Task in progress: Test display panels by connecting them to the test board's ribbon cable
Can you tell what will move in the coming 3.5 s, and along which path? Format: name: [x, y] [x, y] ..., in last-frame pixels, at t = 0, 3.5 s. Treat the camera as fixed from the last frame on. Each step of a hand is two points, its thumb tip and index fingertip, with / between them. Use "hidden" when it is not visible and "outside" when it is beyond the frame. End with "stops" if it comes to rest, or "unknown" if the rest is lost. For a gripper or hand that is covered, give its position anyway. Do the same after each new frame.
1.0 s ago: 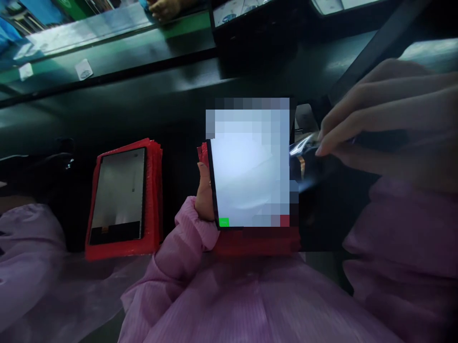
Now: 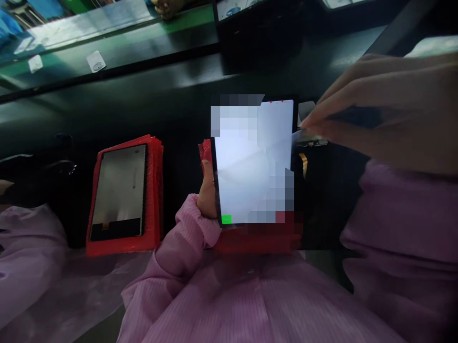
black-edged display panel: [253, 162] [241, 219]
left hand: [205, 159]/[237, 158] [209, 167]/[225, 124]

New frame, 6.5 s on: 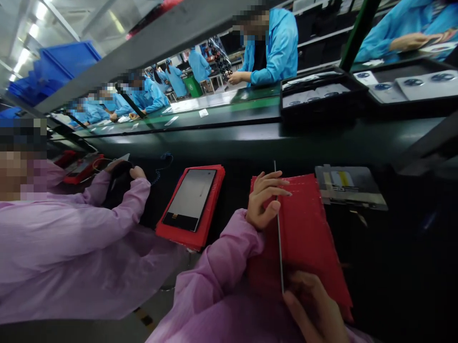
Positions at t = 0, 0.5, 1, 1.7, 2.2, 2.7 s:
black-edged display panel: [279, 233] [275, 223] [278, 223] [279, 224] [281, 225] [279, 232]
orange ribbon cable: [361, 219] [357, 216] [353, 214] [350, 244] [339, 234] [347, 246]
right hand: [286, 288]/[285, 280] [284, 275]/[283, 272] [285, 268]/[285, 273] [291, 258]/[286, 254] [291, 251]/[285, 256] [285, 263]/[285, 261]

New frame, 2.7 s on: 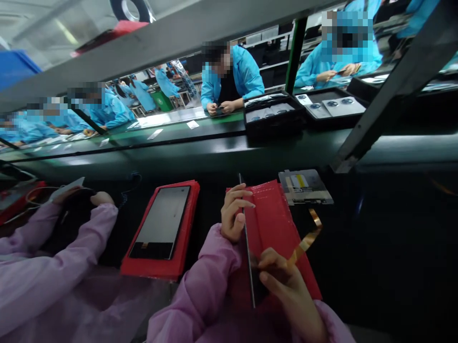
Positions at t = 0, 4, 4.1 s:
black-edged display panel: [251, 243] [235, 239] [231, 237]
orange ribbon cable: [304, 244] [335, 266] [335, 266]
left hand: [243, 217]/[254, 208] [218, 222]/[218, 215] [210, 220]/[210, 215]
right hand: [260, 272]/[260, 271] [353, 202]/[350, 203] [326, 180]/[323, 182]

